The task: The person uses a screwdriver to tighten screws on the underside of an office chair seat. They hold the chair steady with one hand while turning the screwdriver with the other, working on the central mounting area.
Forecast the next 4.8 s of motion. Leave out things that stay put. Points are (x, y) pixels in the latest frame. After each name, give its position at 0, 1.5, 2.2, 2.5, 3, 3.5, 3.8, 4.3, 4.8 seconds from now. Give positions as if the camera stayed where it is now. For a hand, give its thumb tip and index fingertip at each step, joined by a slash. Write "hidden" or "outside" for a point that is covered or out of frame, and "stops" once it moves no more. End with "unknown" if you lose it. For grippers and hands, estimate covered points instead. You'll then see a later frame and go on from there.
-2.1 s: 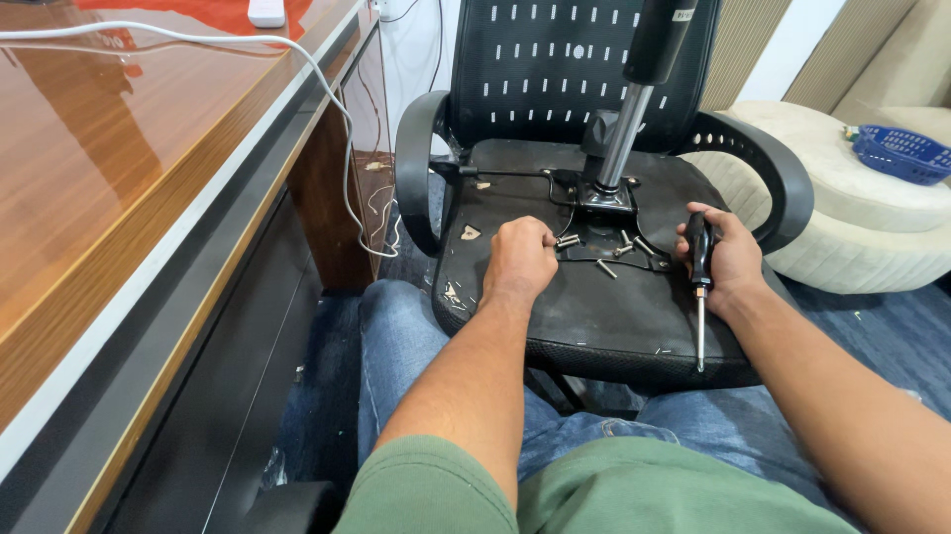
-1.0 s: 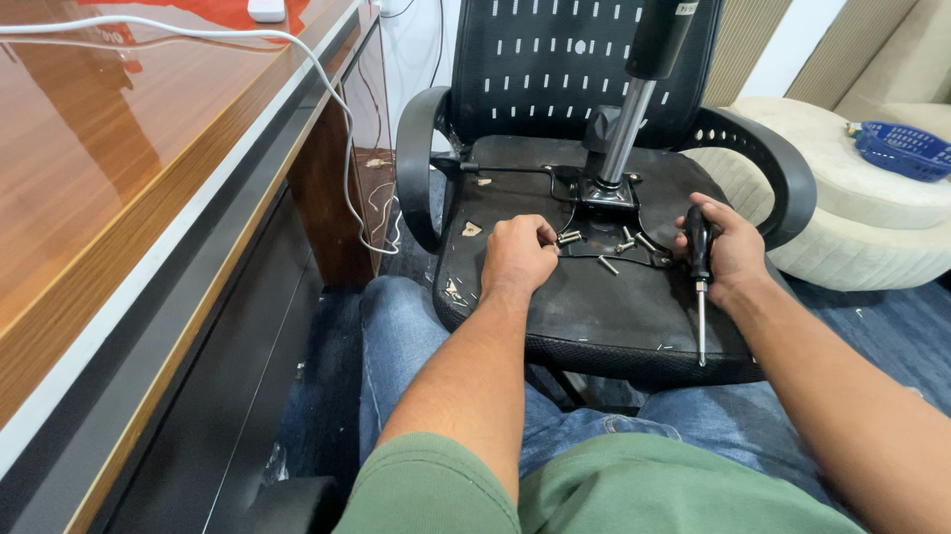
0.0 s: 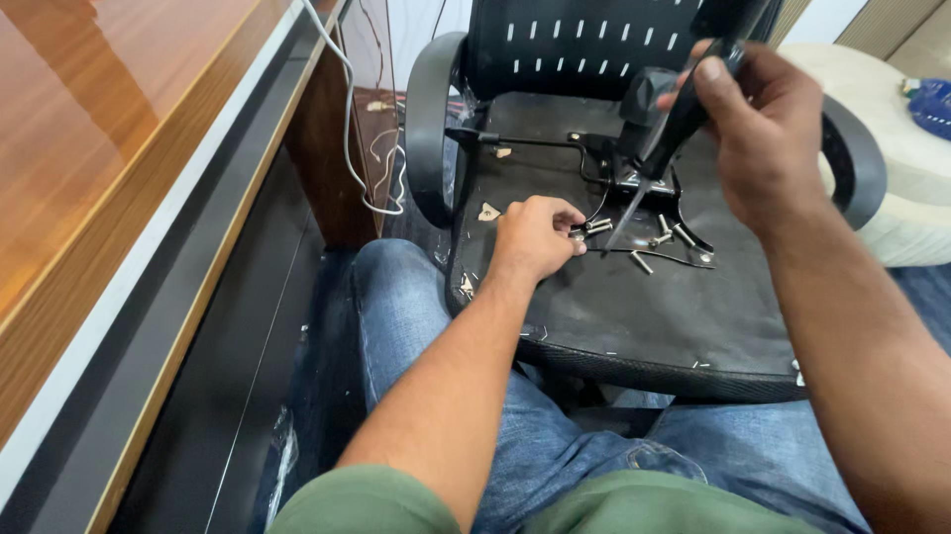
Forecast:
black-handled screwdriver: (666, 145) (596, 145) (561, 162) (571, 165) (573, 167) (569, 158) (576, 164) (559, 159) (557, 156)
small silver screw: (578, 237) (561, 233) (557, 241) (558, 244) (555, 245) (552, 245) (553, 248) (549, 242) (546, 239)
left hand: (581, 249)/(577, 218) (567, 248)/(557, 236) (560, 257)/(555, 252) stops
right hand: (706, 69)/(694, 58) (620, 118)/(613, 63) (560, 139)/(556, 87) (562, 134)/(564, 89) (561, 147)/(563, 111) (572, 133)/(561, 98) (572, 135)/(575, 108) (550, 136)/(552, 106) (571, 103)/(554, 98)

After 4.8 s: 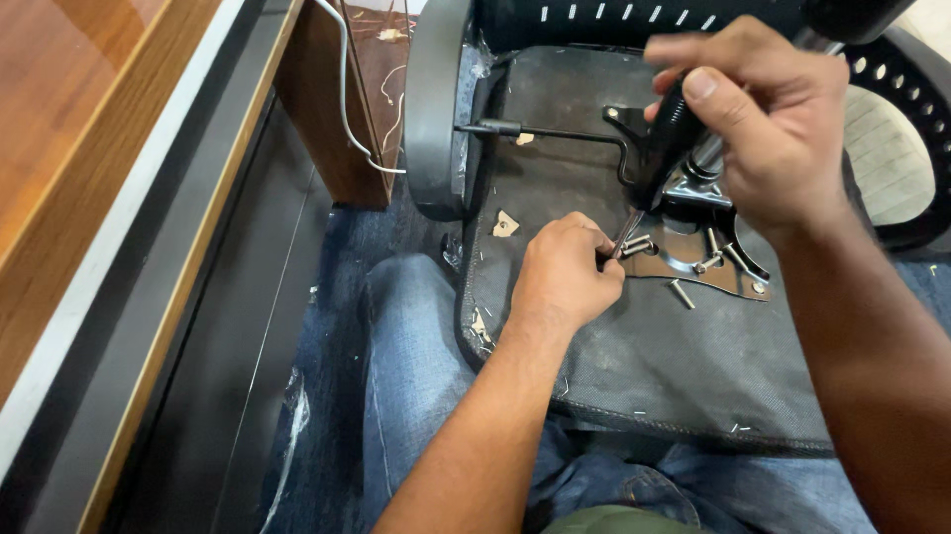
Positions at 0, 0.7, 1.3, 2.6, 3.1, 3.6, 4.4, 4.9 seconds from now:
black-handled screwdriver: (658, 160) (674, 180) (664, 164) (673, 167) (683, 170) (693, 178) (686, 173) (685, 169)
left hand: (612, 263)/(608, 257) (611, 266)/(609, 258) (613, 268)/(611, 261) (638, 265)/(624, 227) (644, 254)/(604, 207) (644, 254)/(605, 207) (654, 270)/(627, 229) (646, 266)/(628, 232)
right hand: (701, 78)/(669, 62) (733, 76)/(703, 112) (717, 97)/(671, 84) (705, 123)/(700, 77) (717, 105)/(710, 80) (723, 119)/(724, 89) (734, 128)/(730, 93) (747, 127)/(714, 86)

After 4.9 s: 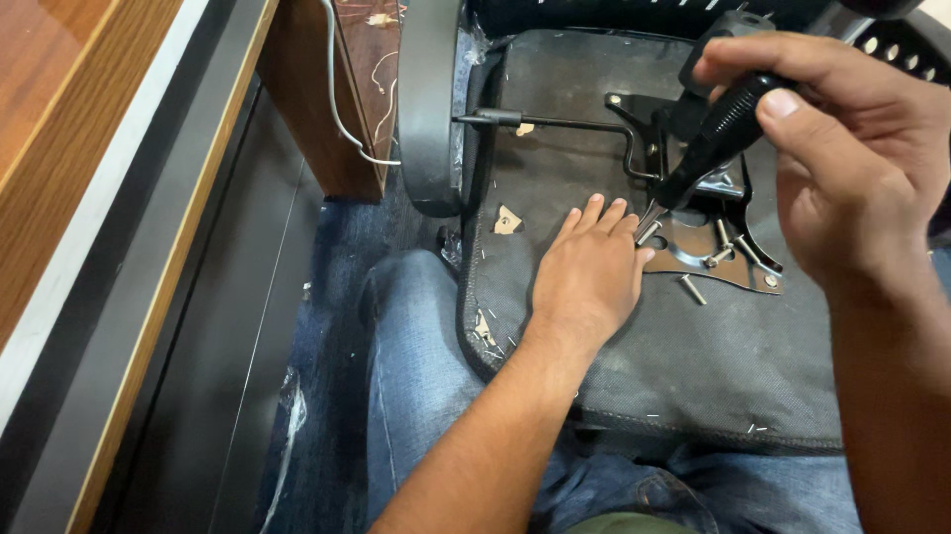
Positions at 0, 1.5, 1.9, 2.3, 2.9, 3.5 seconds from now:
black-handled screwdriver: (701, 157) (711, 160) (709, 153) (720, 166) (725, 164) (728, 167)
left hand: (649, 253)/(630, 215) (648, 250)/(622, 201) (640, 250)/(624, 210) (638, 247)/(626, 223) (637, 244)/(625, 217) (642, 247)/(610, 203)
right hand: (774, 110)/(739, 62) (767, 90)/(762, 70) (805, 98)/(749, 46) (787, 83)/(779, 67) (767, 105)/(778, 52) (793, 100)/(790, 66)

